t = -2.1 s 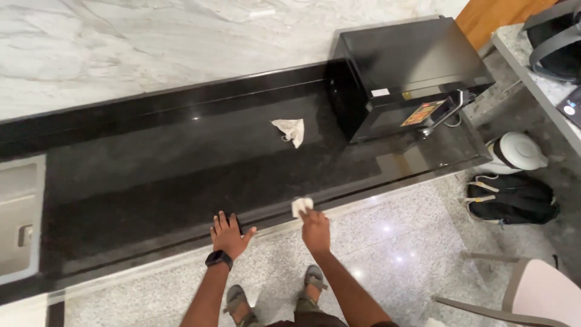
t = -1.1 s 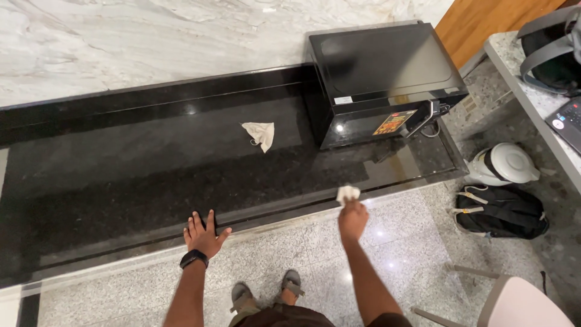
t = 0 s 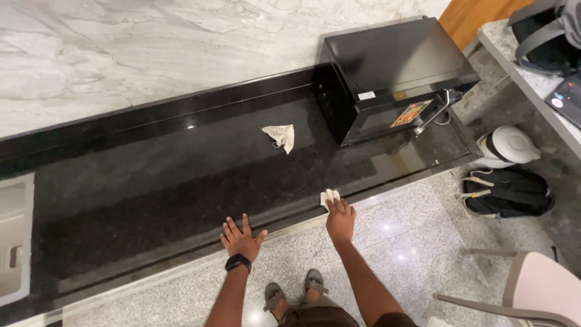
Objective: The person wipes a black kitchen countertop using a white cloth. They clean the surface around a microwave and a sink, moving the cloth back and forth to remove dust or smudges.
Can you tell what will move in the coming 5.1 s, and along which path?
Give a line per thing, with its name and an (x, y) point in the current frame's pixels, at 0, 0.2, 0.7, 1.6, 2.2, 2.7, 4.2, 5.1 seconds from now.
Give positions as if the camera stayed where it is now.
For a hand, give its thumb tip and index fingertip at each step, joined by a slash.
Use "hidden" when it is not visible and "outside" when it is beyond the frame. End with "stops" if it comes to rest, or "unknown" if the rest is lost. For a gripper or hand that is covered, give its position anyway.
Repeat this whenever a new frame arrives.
small folded white cloth: (330, 198) (295, 208) (324, 200) (378, 188) (421, 176) (385, 186) (403, 185) (431, 178)
left hand: (266, 231)/(244, 215) (265, 231)/(242, 215) (264, 229)/(241, 213) (320, 215)/(299, 199) (322, 218)/(302, 202) (321, 217)/(302, 202) (319, 218)/(299, 202) (379, 213)/(362, 195)
right hand: (334, 211)/(329, 200) (309, 219)/(305, 209) (328, 216)/(322, 202) (387, 203)/(378, 191) (429, 190)/(425, 175) (387, 193)/(383, 190) (402, 196)/(402, 191) (435, 187)/(431, 183)

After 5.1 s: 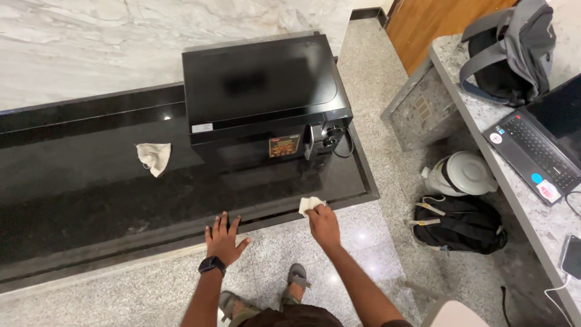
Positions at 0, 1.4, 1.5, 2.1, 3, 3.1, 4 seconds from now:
small folded white cloth: (310, 205) (261, 214) (259, 214) (248, 218) (356, 199) (372, 199) (350, 202)
left hand: (250, 240)/(238, 217) (242, 242)/(231, 219) (241, 243)/(230, 219) (241, 243)/(229, 219) (296, 224)/(279, 208) stops
right hand: (313, 216)/(309, 211) (267, 221)/(266, 221) (262, 225)/(258, 219) (255, 229)/(250, 225) (357, 210)/(352, 207) (370, 209)/(369, 204) (352, 214)/(348, 210)

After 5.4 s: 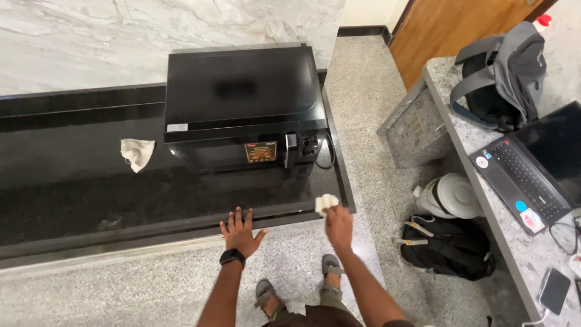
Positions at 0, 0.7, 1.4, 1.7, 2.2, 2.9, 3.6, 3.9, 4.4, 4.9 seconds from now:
small folded white cloth: (326, 203) (342, 204) (344, 174) (331, 197) (341, 200) (348, 189) (374, 193) (373, 174) (367, 183) (371, 187)
left hand: (266, 229)/(249, 209) (324, 222)/(297, 207) (329, 222)/(302, 207) (328, 222)/(301, 207) (326, 227)/(299, 208) (336, 220)/(308, 208) (368, 206)/(344, 199) (369, 204)/(345, 198) (375, 209)/(340, 201) (375, 212)/(339, 203)
right hand: (329, 216)/(324, 211) (349, 211)/(341, 208) (350, 186)/(343, 179) (341, 201)/(335, 201) (352, 204)/(342, 203) (357, 193)/(350, 194) (384, 192)/(378, 195) (382, 181)/(374, 181) (377, 189)/(368, 189) (380, 193)/(373, 192)

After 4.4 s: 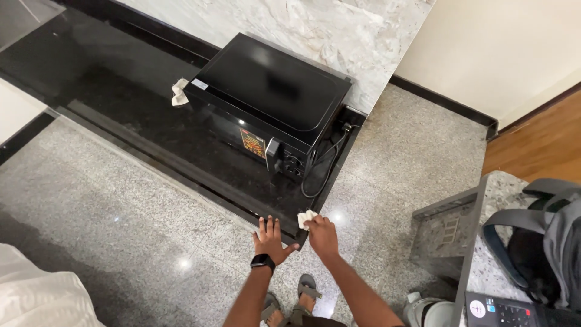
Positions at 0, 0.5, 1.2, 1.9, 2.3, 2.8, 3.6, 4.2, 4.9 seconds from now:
small folded white cloth: (306, 219) (306, 224) (319, 212) (327, 208) (320, 220) (311, 219) (320, 205) (335, 179) (356, 157)
left hand: (298, 247)/(275, 219) (297, 249)/(273, 221) (315, 239)/(284, 222) (325, 239)/(291, 223) (321, 237)/(290, 220) (314, 239)/(283, 220) (317, 232)/(284, 223) (321, 228)/(286, 227) (324, 232)/(289, 227)
right hand: (311, 230)/(304, 225) (310, 235)/(304, 230) (326, 221)/(319, 217) (338, 215)/(329, 213) (331, 225)/(322, 223) (319, 228)/(311, 224) (331, 212)/(322, 210) (345, 184)/(338, 184) (360, 164)/(354, 160)

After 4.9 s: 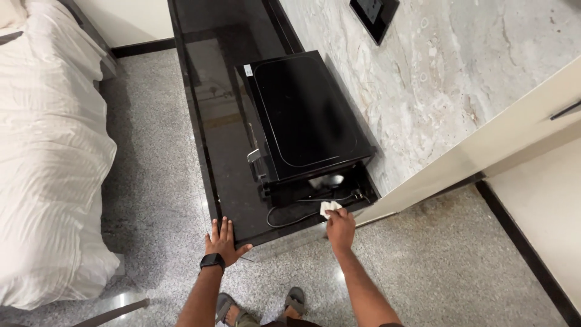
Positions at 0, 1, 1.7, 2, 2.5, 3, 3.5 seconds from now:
small folded white cloth: (330, 209) (357, 196) (286, 225) (292, 224) (245, 229) (254, 225) (245, 175)
left hand: (251, 246)/(230, 220) (252, 244)/(230, 218) (250, 244)/(229, 217) (236, 250)/(227, 222) (224, 245)/(227, 217) (224, 231)/(222, 213) (242, 154)/(243, 126)
right hand: (329, 218)/(326, 211) (356, 206)/(357, 198) (288, 239)/(285, 229) (291, 235)/(290, 225) (247, 239)/(246, 230) (252, 237)/(250, 227) (254, 179)/(252, 169)

